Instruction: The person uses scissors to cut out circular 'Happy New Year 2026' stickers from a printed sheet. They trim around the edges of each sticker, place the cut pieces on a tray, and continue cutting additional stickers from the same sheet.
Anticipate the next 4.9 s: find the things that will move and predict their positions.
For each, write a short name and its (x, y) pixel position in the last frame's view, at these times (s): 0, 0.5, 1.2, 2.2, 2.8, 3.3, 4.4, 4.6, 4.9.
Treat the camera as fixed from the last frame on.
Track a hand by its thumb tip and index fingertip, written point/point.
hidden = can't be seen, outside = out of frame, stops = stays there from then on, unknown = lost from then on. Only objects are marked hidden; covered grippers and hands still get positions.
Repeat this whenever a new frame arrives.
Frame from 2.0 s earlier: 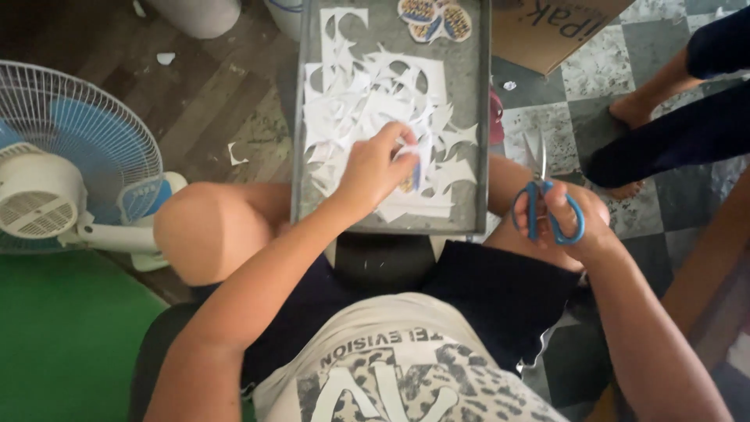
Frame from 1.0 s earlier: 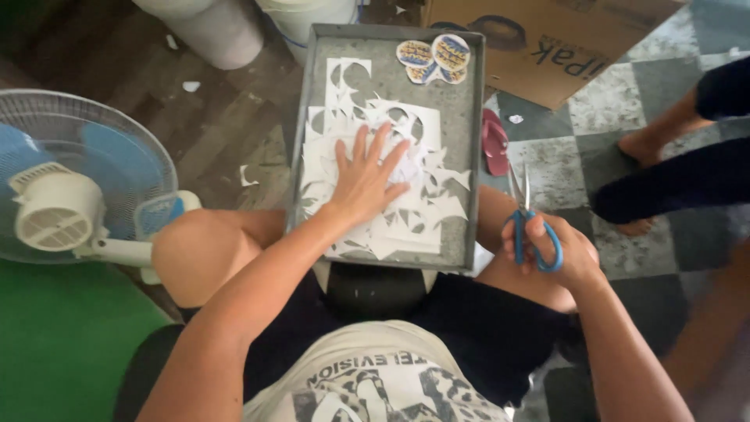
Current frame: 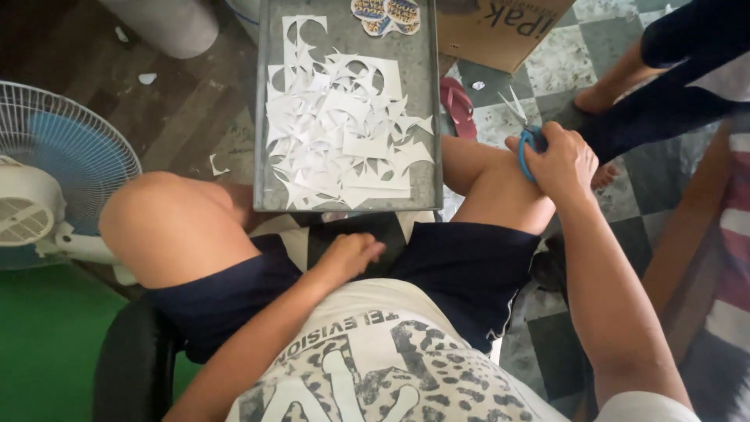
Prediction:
blue-handled scissors: (526, 134) (530, 137) (530, 142) (534, 151) (537, 148) (531, 150) (528, 181) stops
pile of white paper scraps: (342, 127) (342, 124) (341, 112) (345, 106) (351, 103) (351, 110) (377, 111) stops
left hand: (381, 245)/(377, 259) (351, 196)/(343, 177) (352, 173)/(327, 126) (367, 159)/(342, 102) (381, 164)/(384, 131) (317, 98)/(343, 61) unknown
right hand: (517, 144)/(542, 143) (514, 143)/(543, 147) (513, 145)/(540, 152) (516, 154)/(544, 154) (517, 154)/(552, 163) (514, 154)/(544, 153) (508, 185)/(529, 196) stops

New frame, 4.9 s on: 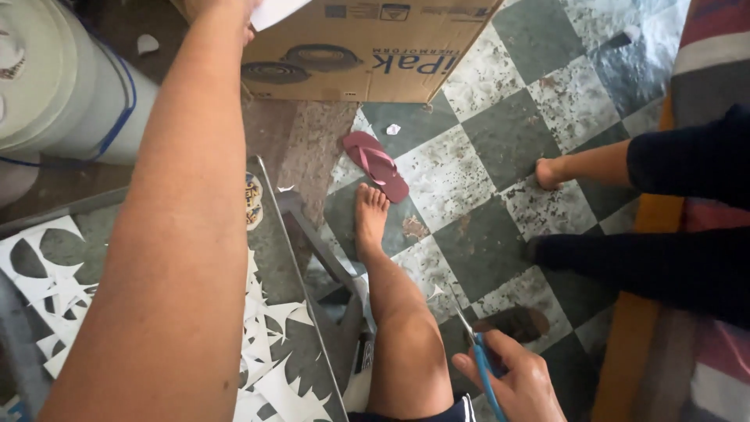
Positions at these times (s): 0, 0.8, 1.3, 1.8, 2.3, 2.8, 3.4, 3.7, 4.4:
blue-handled scissors: (477, 345) (484, 350) (482, 343) (485, 343) outside outside outside outside outside
right hand: (457, 360)/(488, 371) (462, 361)/(492, 373) (462, 357)/(496, 372) (464, 353)/(500, 366) outside outside outside outside outside

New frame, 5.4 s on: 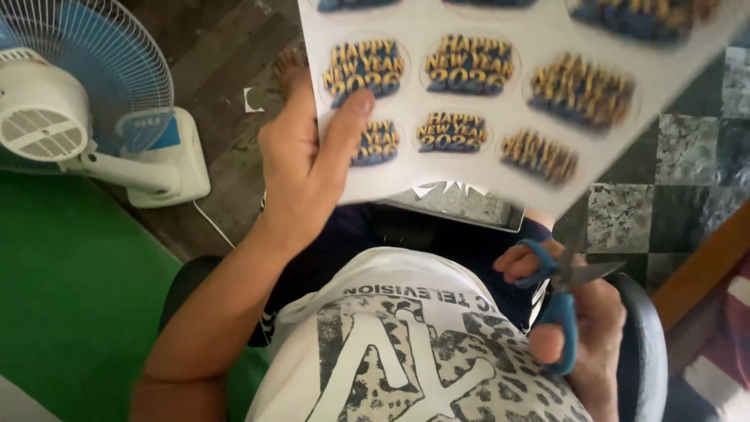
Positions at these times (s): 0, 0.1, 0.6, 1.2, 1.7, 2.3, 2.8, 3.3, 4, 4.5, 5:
blue-handled scissors: (560, 287) (566, 286) (464, 260) (462, 251) (458, 253) (459, 248) (456, 253) (456, 253) (453, 253) (459, 244) (460, 244)
printed New Year sticker sheet: (480, 41) (446, 37) (476, 45) (491, 49) (498, 48) (493, 49) (485, 59) (487, 62) (492, 60) (495, 52) (507, 60)
left hand: (362, 105)/(366, 100) (350, 94)/(353, 69) (367, 111)/(376, 75) (375, 114)/(381, 57) (373, 114)/(383, 67) (367, 114)/(376, 56) (361, 108)/(373, 69) (359, 110)/(373, 86) (364, 110)/(374, 73) (366, 114)/(375, 56) (383, 130)/(389, 67)
right hand: (550, 338)/(521, 270) (548, 333)/(517, 274) (464, 306)/(433, 262) (453, 306)/(435, 247) (438, 298)/(430, 245) (443, 292)/(431, 245) (441, 300)/(429, 253) (440, 299)/(427, 252) (439, 299)/(427, 254) (439, 279)/(440, 266) (444, 277)/(432, 257)

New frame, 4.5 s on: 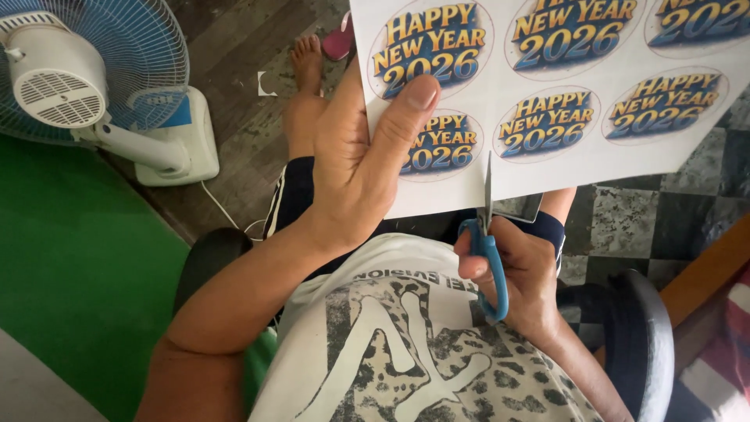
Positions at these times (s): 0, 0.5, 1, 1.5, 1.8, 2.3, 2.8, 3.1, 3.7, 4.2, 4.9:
printed New Year sticker sheet: (562, 33) (573, 42) (572, 44) (594, 65) (598, 51) (600, 55) (590, 49) (576, 57) (571, 60) (564, 57) (584, 65)
left hand: (422, 91)/(432, 33) (437, 108)/(443, 46) (433, 108)/(441, 57) (452, 135)/(454, 89) (456, 136)/(460, 98) (453, 141)/(451, 109) (448, 140)/(448, 107) (453, 133)/(466, 105) (455, 123)/(459, 121) (447, 126)/(453, 83) (460, 138)/(470, 100)
right hand: (469, 267)/(464, 256) (474, 265)/(456, 247) (469, 256)/(464, 260) (477, 268)/(457, 247) (483, 259)/(459, 243) (489, 250)/(460, 246) (486, 249)/(466, 263) (486, 254)/(455, 230) (462, 254)/(484, 261) (474, 254)/(472, 258) (480, 258)/(476, 250)

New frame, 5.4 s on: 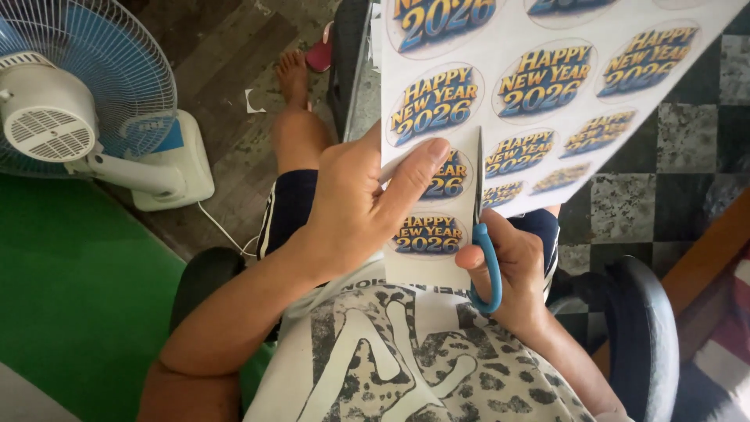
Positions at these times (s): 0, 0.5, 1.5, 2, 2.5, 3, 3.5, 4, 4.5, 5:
blue-handled scissors: (479, 225) (487, 218) (462, 223) (463, 218) (467, 209) (457, 210) (459, 199) (460, 187) (445, 189) (450, 182)
printed New Year sticker sheet: (545, 76) (564, 105) (508, 103) (509, 94) (521, 90) (500, 85) (476, 56) (481, 50) (487, 62) (494, 73)
left hand: (435, 155)/(442, 114) (448, 171)/(454, 135) (416, 135)/(423, 104) (415, 137)/(417, 107) (426, 157)/(431, 131) (411, 124)/(417, 96) (413, 128)/(421, 95) (421, 131)/(427, 99) (405, 108)/(409, 98) (415, 124)/(422, 107)
right hand: (466, 259)/(478, 259) (475, 256)/(473, 244) (451, 259)/(476, 255) (454, 257)/(462, 246) (455, 245)/(449, 224) (446, 247)/(447, 223) (450, 241)/(467, 232) (449, 227)/(475, 227) (437, 228)/(456, 220) (440, 224)/(447, 208)

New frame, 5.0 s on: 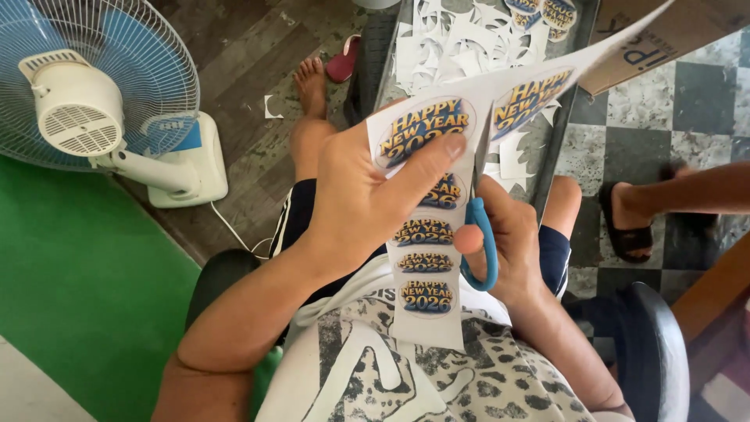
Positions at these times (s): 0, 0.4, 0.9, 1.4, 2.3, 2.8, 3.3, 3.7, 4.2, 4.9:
blue-handled scissors: (476, 200) (485, 178) (490, 139) (534, 152) (516, 187) (558, 233) (472, 287) (474, 288) (476, 274) (476, 272)
printed New Year sticker sheet: (533, 100) (520, 66) (535, 30) (535, 30) (423, 79) (645, 32) hidden (417, 84) (443, 119) (469, 111)
strip of five stickers: hidden hidden (431, 200) (444, 168) (481, 209) (481, 209) (481, 209) (481, 209) hidden hidden
left hand: (454, 144)/(458, 127) (465, 141)/(467, 130) (474, 104)/(457, 115) (485, 78)/(475, 83) (377, 115)/(358, 108) (424, 49)/(408, 49) (355, 53)/(359, 9) (323, 33)/outside (362, 53)/outside (364, 51)/(361, 9)
right hand: (467, 241)/(469, 225) (472, 213)/(474, 204) (484, 161)/(479, 173) (523, 147)/(512, 167) (497, 192)/(503, 211) (566, 268)/(516, 244) (481, 339)/(455, 297) (484, 326)/(456, 298) (478, 316)/(448, 282) (477, 320)/(453, 287)

